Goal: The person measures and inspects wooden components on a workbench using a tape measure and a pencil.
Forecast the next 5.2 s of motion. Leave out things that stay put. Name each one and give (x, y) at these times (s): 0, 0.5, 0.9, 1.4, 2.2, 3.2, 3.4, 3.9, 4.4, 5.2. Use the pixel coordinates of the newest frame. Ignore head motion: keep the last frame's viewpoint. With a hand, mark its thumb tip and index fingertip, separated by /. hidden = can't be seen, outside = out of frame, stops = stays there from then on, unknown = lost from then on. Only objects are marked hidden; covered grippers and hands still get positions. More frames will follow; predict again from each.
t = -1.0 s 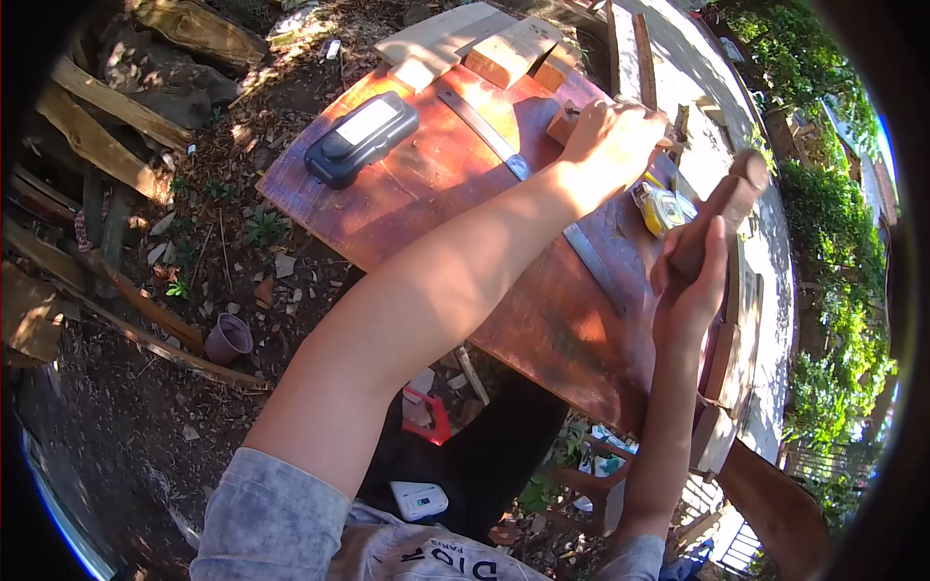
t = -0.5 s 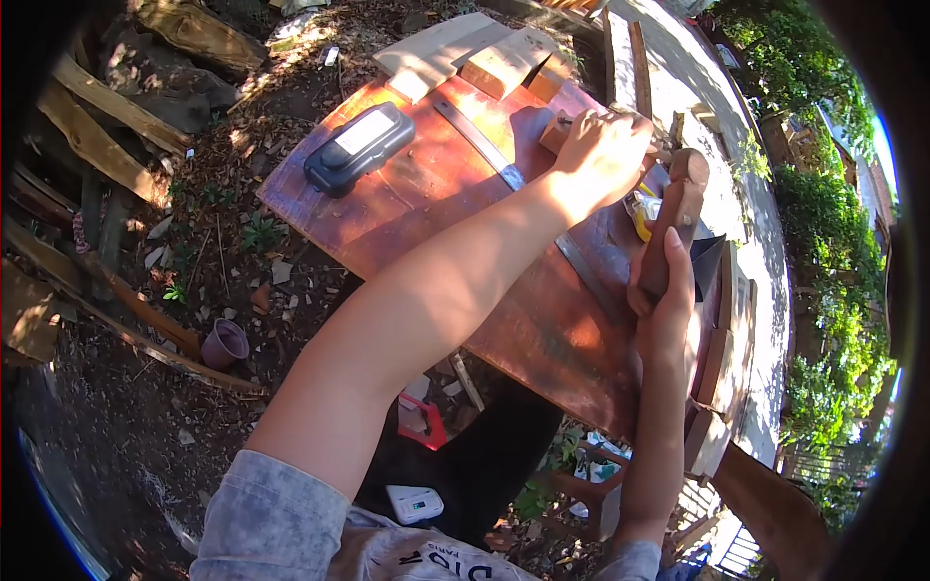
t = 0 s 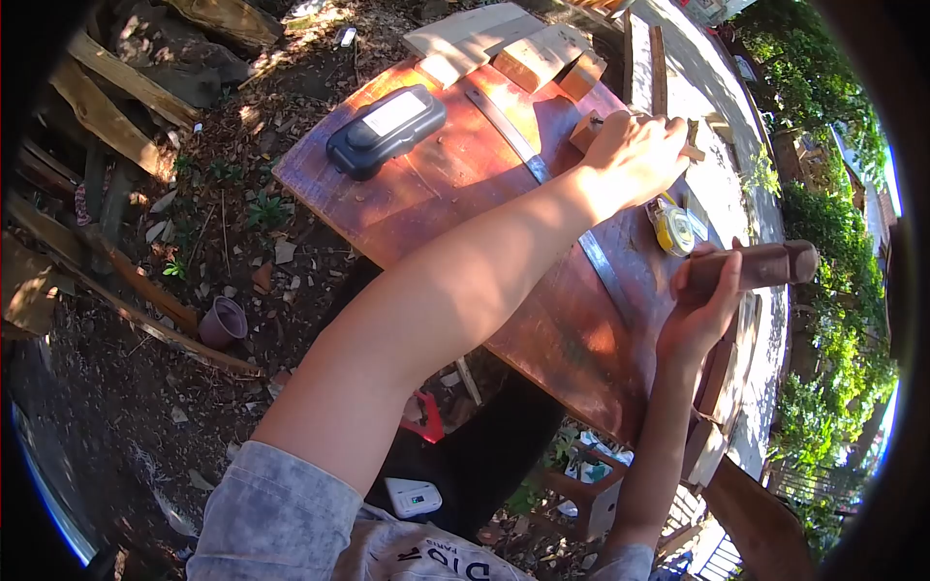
brown wooden mallet stick: (751, 267) (739, 245) (719, 248) (738, 255) (732, 244) (678, 228) (728, 244) (706, 232) (707, 236) (722, 250)
wooden marking gauge with nail tip: (647, 137) (646, 138) (647, 140) (648, 139) (645, 140) (643, 139) (644, 139) (640, 135) (640, 139) (660, 171)
left hand: (675, 159)/(668, 140) (674, 163)/(668, 138) (674, 161)/(670, 141) (671, 165)/(668, 143) (676, 162)/(669, 142) (675, 164)/(666, 142) (673, 161)/(666, 141) (664, 150)/(662, 137) (676, 167)/(665, 148) (689, 205)/(682, 189)
right hand: (735, 258)/(725, 236) (734, 252)/(716, 230) (714, 249)/(687, 231) (739, 255)/(715, 229) (725, 255)/(699, 229) (682, 239)/(651, 237) (731, 256)/(704, 233) (705, 248)/(681, 230) (716, 251)/(681, 231) (725, 259)/(701, 249)

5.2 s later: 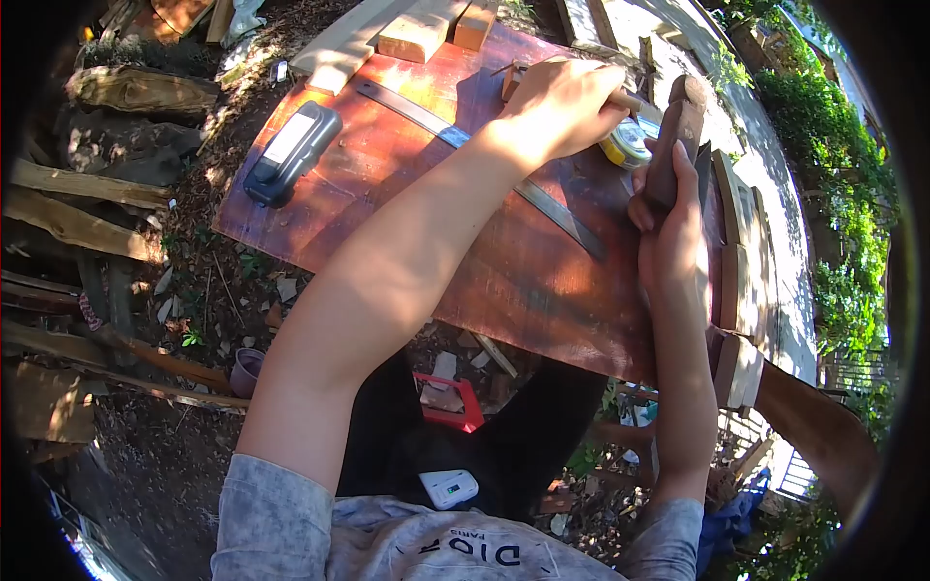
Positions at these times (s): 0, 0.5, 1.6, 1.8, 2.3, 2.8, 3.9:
brown wooden mallet stick: (674, 142) (700, 142) (642, 134) (660, 132) (677, 139) (626, 134) (642, 122)
wooden marking gauge with nail tip: (578, 84) (580, 83) (567, 62) (569, 62) (563, 63) (547, 56) (547, 52)
left hand: (624, 108)/(610, 94) (618, 105)/(604, 91) (601, 76)/(593, 43) (603, 76)/(591, 47) (584, 70)/(585, 51) (586, 64)/(573, 39) (581, 52)/(563, 36)
right hand: (681, 150)/(652, 149) (689, 153)/(665, 144) (639, 153)/(622, 144) (639, 156)/(624, 146) (657, 152)/(636, 147) (627, 154)/(609, 152) (645, 155)/(647, 150)

